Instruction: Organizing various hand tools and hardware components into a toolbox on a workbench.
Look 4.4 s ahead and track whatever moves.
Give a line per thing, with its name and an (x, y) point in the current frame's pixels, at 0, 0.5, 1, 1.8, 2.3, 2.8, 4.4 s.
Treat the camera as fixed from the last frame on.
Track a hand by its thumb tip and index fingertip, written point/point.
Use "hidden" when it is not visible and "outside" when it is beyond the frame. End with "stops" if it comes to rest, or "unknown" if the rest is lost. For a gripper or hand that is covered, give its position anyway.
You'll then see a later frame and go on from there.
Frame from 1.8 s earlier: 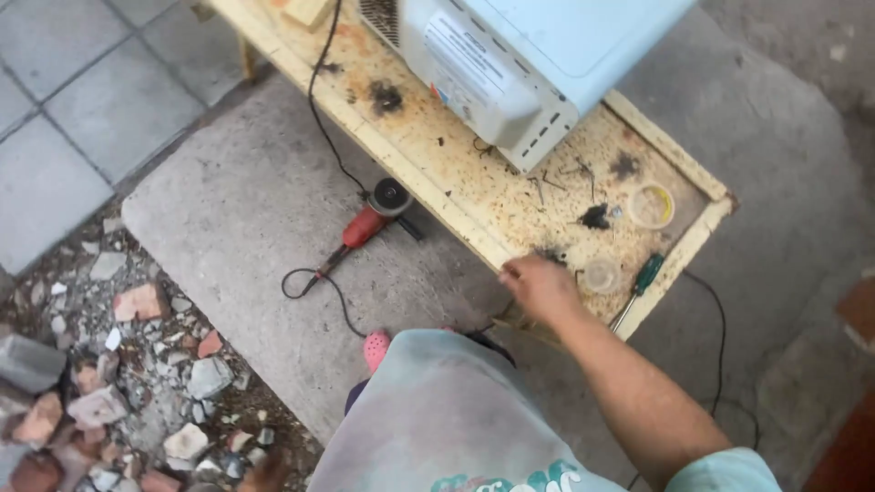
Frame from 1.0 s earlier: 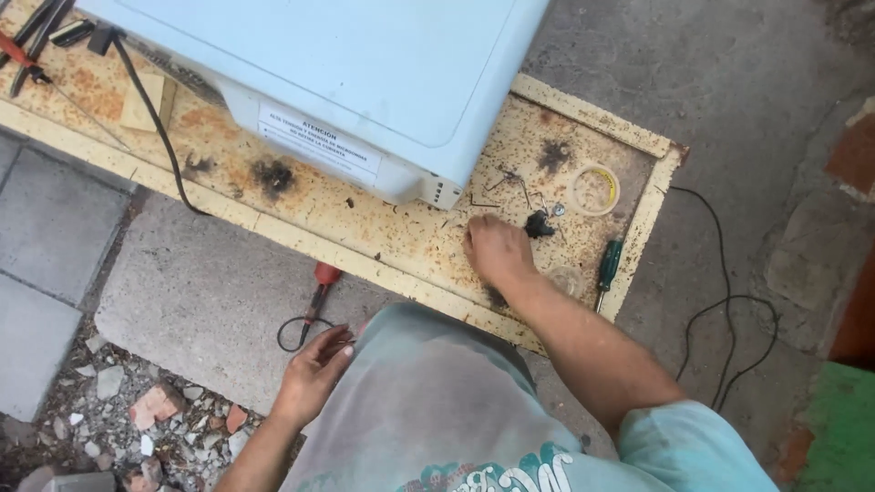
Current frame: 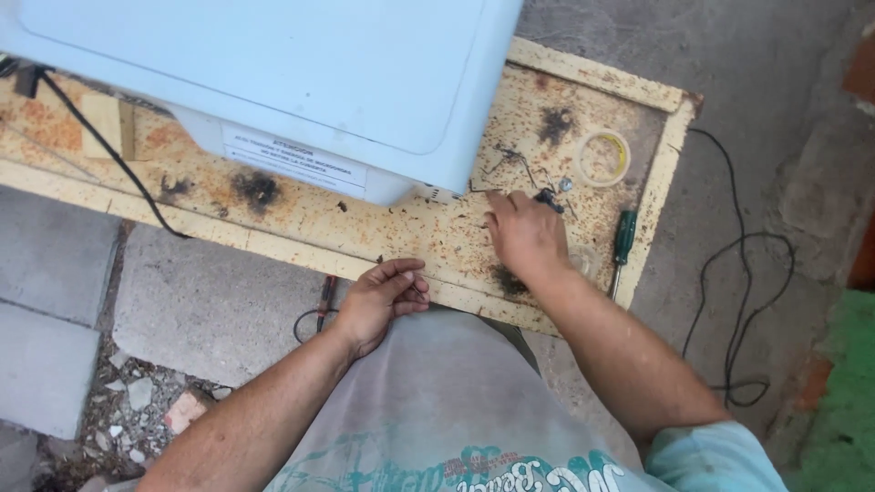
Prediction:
medium dark hex key: (483, 190) (478, 198) (450, 270) hidden hidden hidden hidden
left hand: (408, 272)/(421, 264) (408, 270)/(417, 262) (438, 243)/(454, 252) (437, 280)/(445, 270) (453, 280)/(460, 272) (479, 277)/(486, 272) (276, 345)/(283, 359)
right hand: (485, 223)/(488, 206) (480, 227)/(490, 215) (459, 277)/(461, 268) (495, 175)/(504, 172) (582, 213)/(573, 199) (602, 281)/(595, 261) unknown

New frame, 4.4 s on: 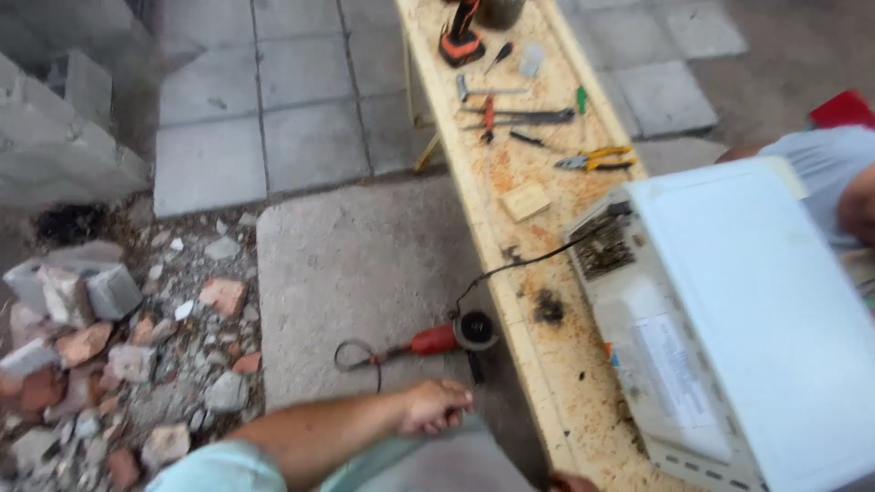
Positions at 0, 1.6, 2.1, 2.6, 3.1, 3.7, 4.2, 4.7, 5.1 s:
small clear plastic cup of hardware: (532, 59) (532, 59) (532, 59) (539, 54) (537, 74) (536, 353) (586, 425) outside outside
left hand: (473, 394)/(467, 408) (476, 132)/(478, 142) (540, 38)/(547, 36) (541, 50)/(543, 54) (532, 68)/(533, 69) (534, 359)/(545, 363) (576, 422)/(577, 425) outside outside

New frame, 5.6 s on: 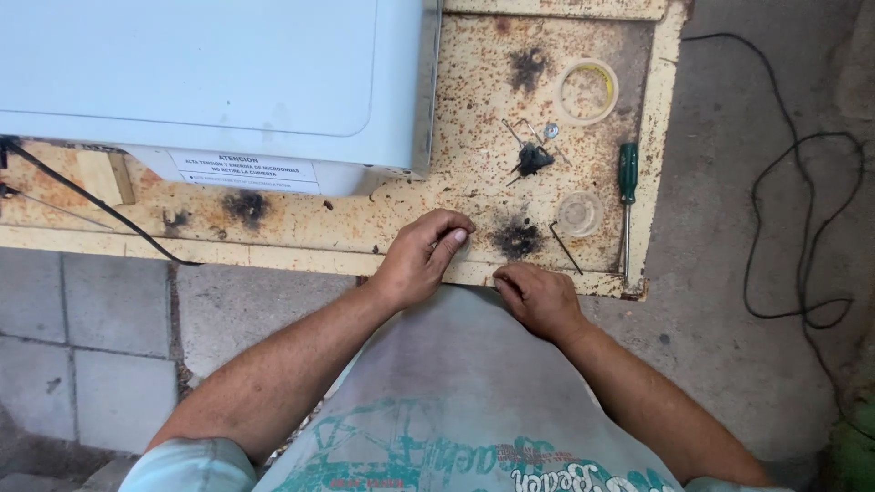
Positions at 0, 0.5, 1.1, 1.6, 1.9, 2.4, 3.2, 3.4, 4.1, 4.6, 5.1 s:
black plastic piece: (533, 159) (533, 159) (533, 159) (532, 156) (530, 158) (499, 72) stops
tiny thin hex key: hidden hidden hidden hidden hidden hidden hidden (534, 165) (563, 161) (548, 168) (487, 227)
left hand: (465, 231)/(472, 225) (463, 247)/(475, 243) (455, 276)/(466, 244) (464, 271)/(439, 204) (464, 269)/(442, 213) (466, 271)/(445, 220) (471, 267)/(446, 216) (473, 265)/(449, 216) (460, 273)/(432, 223) (467, 275)/(443, 225) (486, 270)/(460, 217)
right hand: (496, 282)/(497, 275) (488, 281)/(493, 275) (489, 277)/(493, 269) (532, 184)/(534, 151) (527, 176)/(532, 162) (537, 120)/(540, 107) (507, 190)/(512, 183) (481, 241)/(484, 232) (574, 172)/(575, 156) (560, 182)/(565, 177) (506, 221)/(499, 218)

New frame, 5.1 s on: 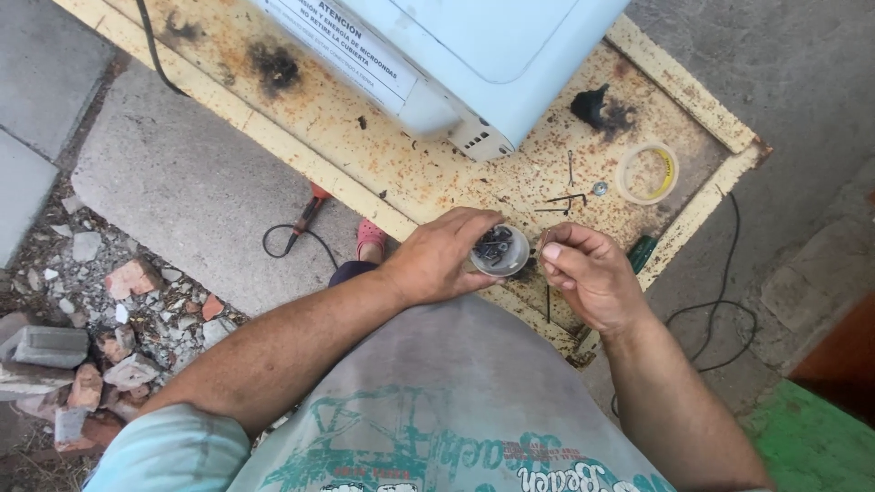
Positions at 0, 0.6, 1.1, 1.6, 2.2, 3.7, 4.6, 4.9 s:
small clear plastic cup of hardware: (499, 250) (491, 245) (479, 240) (482, 239) (481, 241) (487, 246) stops
small dark hex key: (565, 198) (565, 198) (565, 198) (575, 198) (498, 238) hidden hidden hidden
small dark hex key: (551, 210) (551, 210) (551, 210) (551, 210) (551, 210) (551, 210) (565, 222) (510, 251)
left hand: (497, 280)/(503, 218) (491, 274)/(498, 218) (478, 268)/(481, 214) (482, 267)/(484, 212) (489, 269)/(495, 213) (486, 273)/(492, 215) (487, 272)/(493, 219) (490, 273)/(495, 222)
right hand: (547, 248)/(541, 242) (558, 243)/(560, 231) (577, 210)/(581, 194) (585, 219)/(585, 206) (502, 253)/(498, 246) (552, 221)/(555, 212) (572, 220)/(578, 195) (523, 256)/(521, 240)

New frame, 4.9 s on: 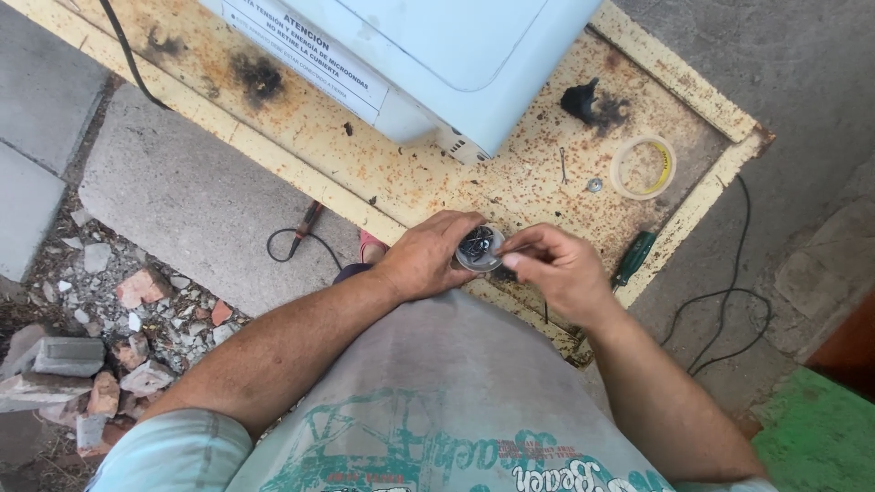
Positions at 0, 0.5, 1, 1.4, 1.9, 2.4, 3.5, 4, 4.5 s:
large dark hex key: (545, 310) (545, 310) (558, 284) (549, 287) (497, 292) (439, 285) (438, 254) (460, 241) hidden
left hand: (481, 276)/(485, 223) (478, 275)/(483, 217) (474, 274)/(485, 214) (443, 279)/(461, 215) (357, 270)/(373, 222) (321, 271)/(333, 236) (454, 259)/(465, 234) (463, 246)/(459, 246) (465, 240)/(467, 238)
right hand: (511, 258)/(508, 242) (564, 262)/(562, 247) (539, 299)/(546, 295) (539, 307)/(554, 302) (499, 294)/(508, 285) (468, 276)/(469, 268) (479, 263)/(484, 256) (486, 255)/(495, 237) (469, 275)/(493, 221)

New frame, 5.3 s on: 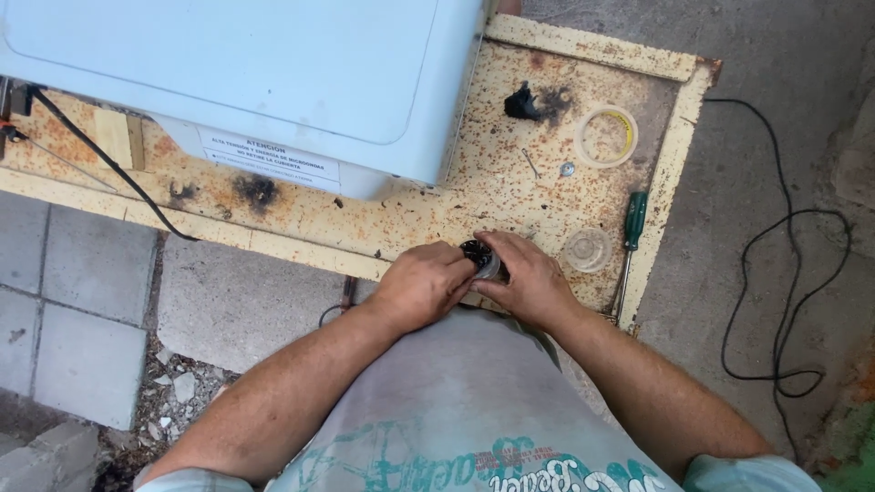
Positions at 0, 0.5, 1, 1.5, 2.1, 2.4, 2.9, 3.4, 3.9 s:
thin silver hex key: (530, 163) (530, 163) (530, 163) (530, 163) (530, 163) (530, 163) (532, 172) (500, 288) (487, 275)
left hand: (474, 280)/(467, 280) (477, 290)/(474, 284) (478, 300)/(478, 273) (522, 381)/(545, 318) (422, 306)/(429, 293) (416, 303)/(421, 293) (420, 300)/(427, 292) (455, 293)/(459, 275) (436, 289)/(440, 271)
right hand: (473, 286)/(480, 237) (478, 288)/(476, 231) (515, 276)/(518, 235) (461, 338)/(473, 324) (550, 207)/(553, 186) (531, 188)/(539, 180) (539, 199)/(546, 198) (512, 301)/(515, 293) (499, 282)/(504, 275)

